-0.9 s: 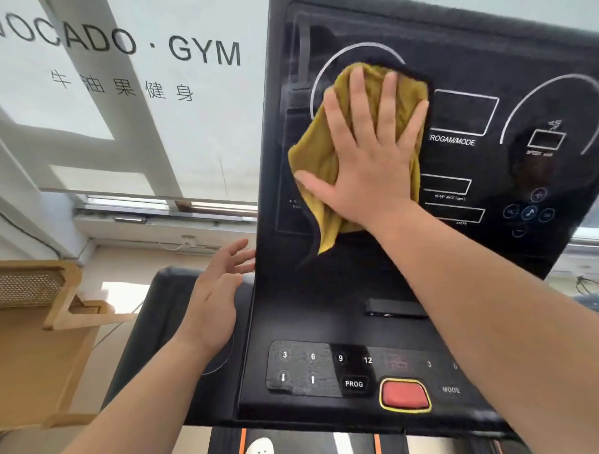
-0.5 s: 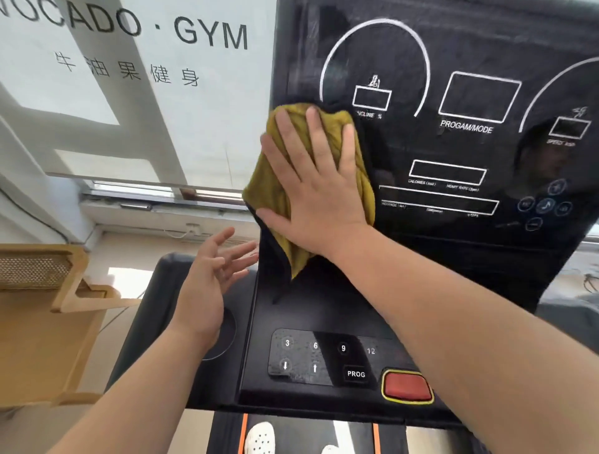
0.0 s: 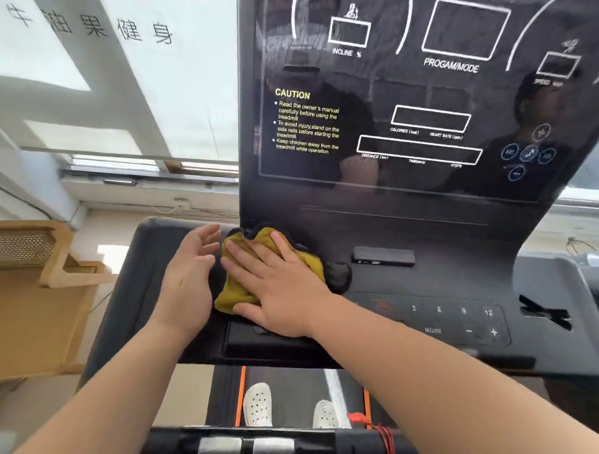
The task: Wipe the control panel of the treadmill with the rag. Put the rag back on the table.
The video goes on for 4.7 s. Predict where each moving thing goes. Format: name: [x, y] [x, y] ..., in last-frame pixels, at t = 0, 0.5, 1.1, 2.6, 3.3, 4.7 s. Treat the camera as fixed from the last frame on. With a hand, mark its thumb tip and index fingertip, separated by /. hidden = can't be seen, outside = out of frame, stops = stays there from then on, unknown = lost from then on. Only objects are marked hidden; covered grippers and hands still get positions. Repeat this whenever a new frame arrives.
yellow rag with black trim: [271, 271] [274, 317] [318, 311] outside outside hidden
left hand: [205, 260]/[221, 225] [206, 305]/[219, 272] [257, 304]/[256, 274] outside unknown
right hand: [235, 303]/[225, 255] [246, 359]/[225, 306] [277, 343]/[277, 285] [322, 426]/[283, 408] outside unknown

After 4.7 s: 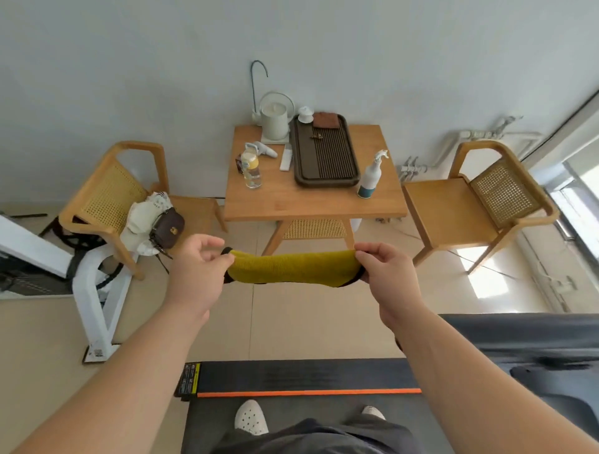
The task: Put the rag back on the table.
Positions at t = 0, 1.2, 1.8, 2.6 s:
yellow rag with black trim: [294, 268] [284, 173] [278, 191] [289, 188]
left hand: [230, 254]/[227, 241] [248, 165]/[246, 152] [281, 179]/[279, 170] [283, 175]/[285, 171]
right hand: [360, 254]/[354, 246] [315, 161]/[322, 166] [298, 171]/[287, 180] [292, 184]/[291, 185]

